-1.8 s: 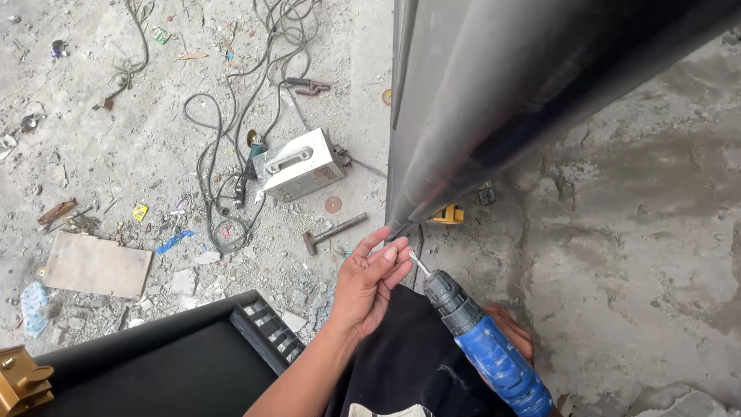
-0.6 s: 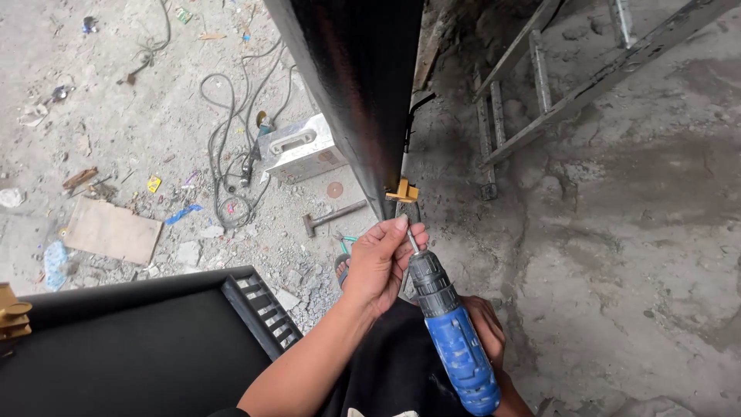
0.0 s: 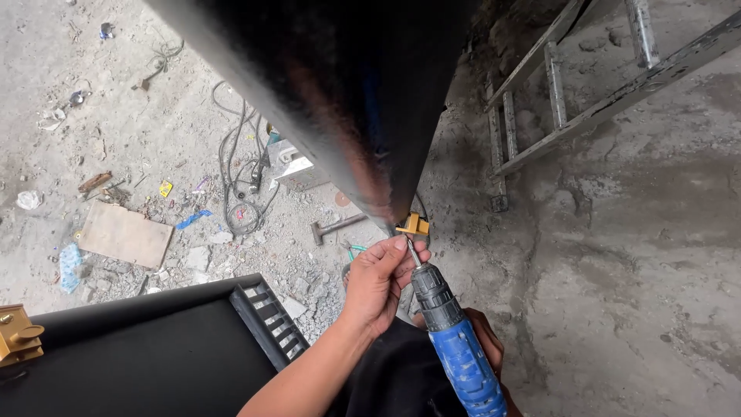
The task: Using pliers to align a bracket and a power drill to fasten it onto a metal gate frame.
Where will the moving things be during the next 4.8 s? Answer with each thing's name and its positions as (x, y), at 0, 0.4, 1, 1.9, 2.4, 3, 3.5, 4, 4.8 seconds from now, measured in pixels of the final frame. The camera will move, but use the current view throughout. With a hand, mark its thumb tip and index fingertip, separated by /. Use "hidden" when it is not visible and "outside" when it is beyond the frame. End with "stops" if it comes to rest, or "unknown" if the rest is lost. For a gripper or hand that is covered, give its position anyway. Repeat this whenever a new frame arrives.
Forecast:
blue cordless drill: (459, 351) (457, 353) (453, 350) (444, 345) (428, 349) (424, 350) (430, 349) (451, 345) (478, 355)
small metal screw: (408, 236) (406, 235) hidden hidden hidden hidden hidden (392, 242) (393, 247)
left hand: (405, 240)/(416, 242) (407, 238)/(421, 246) (458, 309)/(469, 304) (445, 302)/(446, 292) (429, 302)/(437, 290) (430, 292)/(444, 302) (435, 300)/(436, 288) (392, 251)/(399, 250) (391, 255)/(388, 252)
right hand: (454, 324)/(429, 319) (469, 317)/(470, 347) (461, 321)/(452, 307) (452, 323)/(445, 298) (444, 324)/(442, 304) (433, 330)/(436, 303) (442, 336)/(441, 310) (441, 327)/(435, 322) (471, 344)/(462, 335)

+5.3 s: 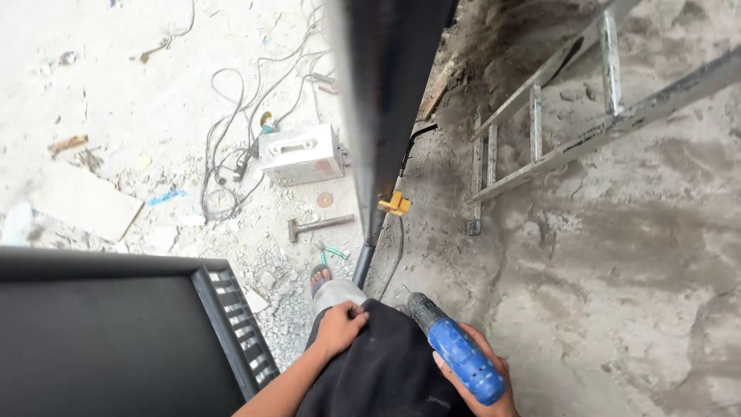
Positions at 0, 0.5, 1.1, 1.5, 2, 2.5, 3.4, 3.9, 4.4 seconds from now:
blue cordless drill: (457, 350) (440, 337) (407, 315) (407, 313) (407, 313) (414, 318) (401, 317) (420, 313) (412, 310)
left hand: (365, 313)/(362, 314) (409, 266)/(412, 270) (399, 249)/(386, 253) (397, 247)/(389, 251) (391, 244)/(396, 241) (380, 237)/(390, 225) (416, 270)/(399, 253) (428, 275)/(410, 270) (414, 266)/(397, 267)
right hand: (436, 358)/(457, 324) (412, 340)/(449, 302) (382, 315)/(385, 297) (380, 314)/(382, 295) (379, 314)/(390, 292) (381, 312)/(395, 290) (368, 312)/(374, 294) unknown

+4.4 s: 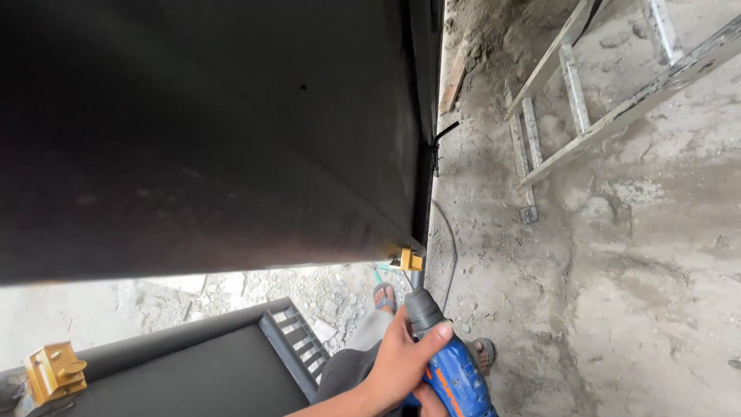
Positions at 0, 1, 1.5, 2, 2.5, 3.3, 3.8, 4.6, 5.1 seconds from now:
blue cordless drill: (453, 371) (468, 380) (473, 383) (475, 385) (475, 387) (474, 385) (471, 391) (493, 407) outside
small metal screw: hidden (400, 264) (407, 269) (410, 271) (408, 269) (409, 271) (408, 276) (417, 268) (416, 267)
left hand: (446, 321)/(430, 319) (394, 268)/(407, 262) (405, 266)/(407, 265) (409, 270)/(418, 266) (406, 269)/(419, 267) (407, 272)/(422, 267) (408, 275)/(426, 270) (413, 271)/(419, 271) (417, 269)/(416, 279)

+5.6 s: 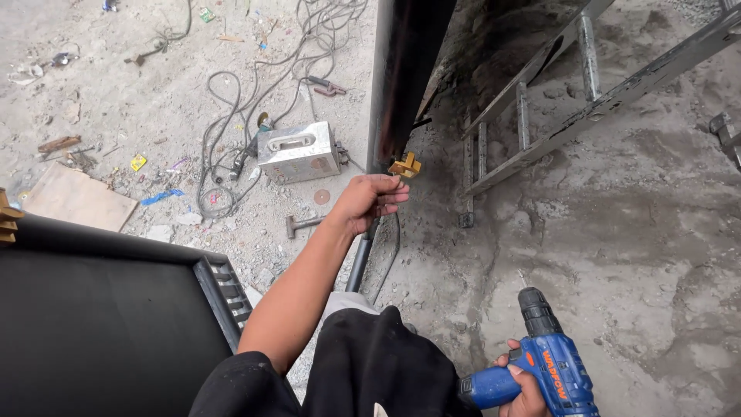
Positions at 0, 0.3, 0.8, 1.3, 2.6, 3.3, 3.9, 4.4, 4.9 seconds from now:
blue cordless drill: (552, 368) (499, 325) (442, 278) (438, 281) (429, 282) (430, 280) (434, 285) (437, 285) (443, 284)
right hand: (513, 363)/(524, 338) (463, 324)/(466, 300) (410, 280)/(413, 261) (404, 283)/(409, 265) (400, 286)/(404, 263) (402, 285)/(408, 257) (402, 287)/(409, 261) (407, 288)/(406, 271) (413, 288)/(414, 268)

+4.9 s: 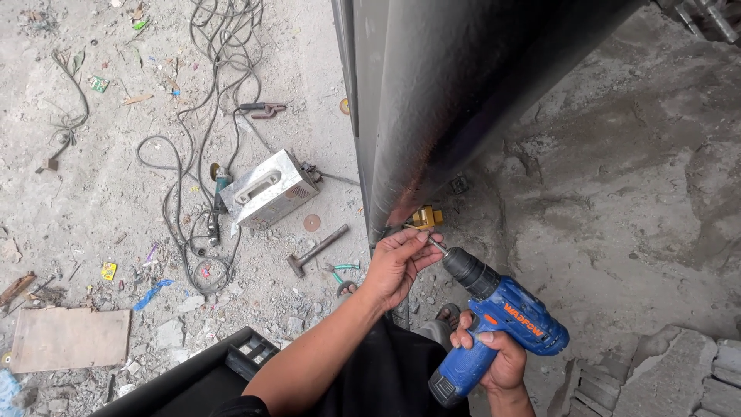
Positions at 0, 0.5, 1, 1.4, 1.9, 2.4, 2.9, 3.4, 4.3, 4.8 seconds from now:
blue cordless drill: (511, 317) (518, 328) (563, 334) (599, 315) (524, 308) (583, 319) (597, 312) (595, 311) (588, 304) (438, 314)
small metal screw: (426, 236) (425, 243) (425, 248) (425, 254) (412, 244) (398, 235) (397, 240) (395, 238) (400, 241) hidden
left hand: (426, 239)/(431, 234) (429, 246)/(441, 236) (421, 253)/(428, 233) (418, 254)/(413, 236) (391, 248)/(401, 250) (424, 217)/(413, 237) (426, 211)/(413, 235) (414, 219)/(412, 235) (425, 228)/(417, 243) (383, 329)/(389, 313)
right hand: (483, 335)/(470, 309) (490, 346)/(481, 310) (532, 352)/(526, 320) (573, 336)/(558, 303) (516, 338)/(495, 321) (563, 342)/(547, 320) (574, 334)/(560, 312) (573, 334)/(560, 310) (567, 330)/(553, 310) (445, 341)/(431, 297)

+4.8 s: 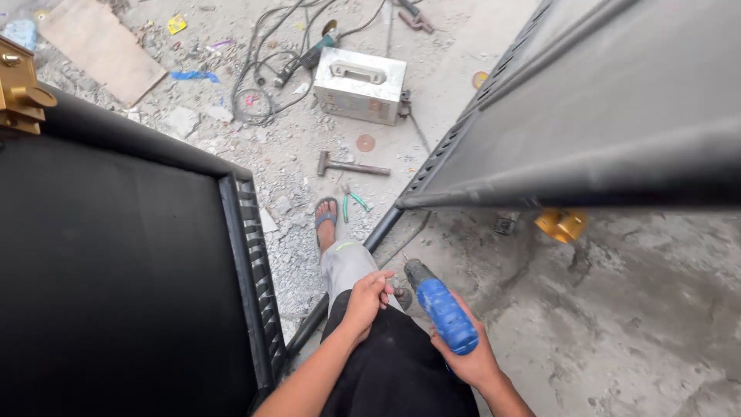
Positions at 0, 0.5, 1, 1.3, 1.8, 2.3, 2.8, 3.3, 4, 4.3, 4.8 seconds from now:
blue cordless drill: (443, 310) (321, 230) (320, 215) (321, 237) (332, 220) (364, 248) (299, 286) (278, 302) (274, 312) (275, 301) (260, 254)
green-handled pliers: (350, 199) (350, 199) (350, 199) (348, 202) (352, 200) (420, 239) (534, 295) (537, 278) (536, 278) (540, 267) (523, 273)
left hand: (382, 280)/(396, 272) (318, 196)/(321, 201) (328, 211)/(328, 215) (314, 232)/(329, 238) (334, 192)/(336, 194) (390, 219)/(389, 223) (335, 242)/(319, 253) (291, 293)/(280, 294) (294, 304)/(283, 307) (299, 287)/(292, 285) (294, 241)/(282, 234)
right hand: (431, 335)/(448, 293) (359, 202)/(352, 195) (357, 207)/(360, 203) (359, 207)/(361, 201) (352, 211)/(352, 210) (410, 251)/(404, 249) (531, 327)/(518, 321) (544, 310)/(537, 305) (532, 315)/(538, 309) (532, 305)/(535, 309) (516, 307)/(501, 294)

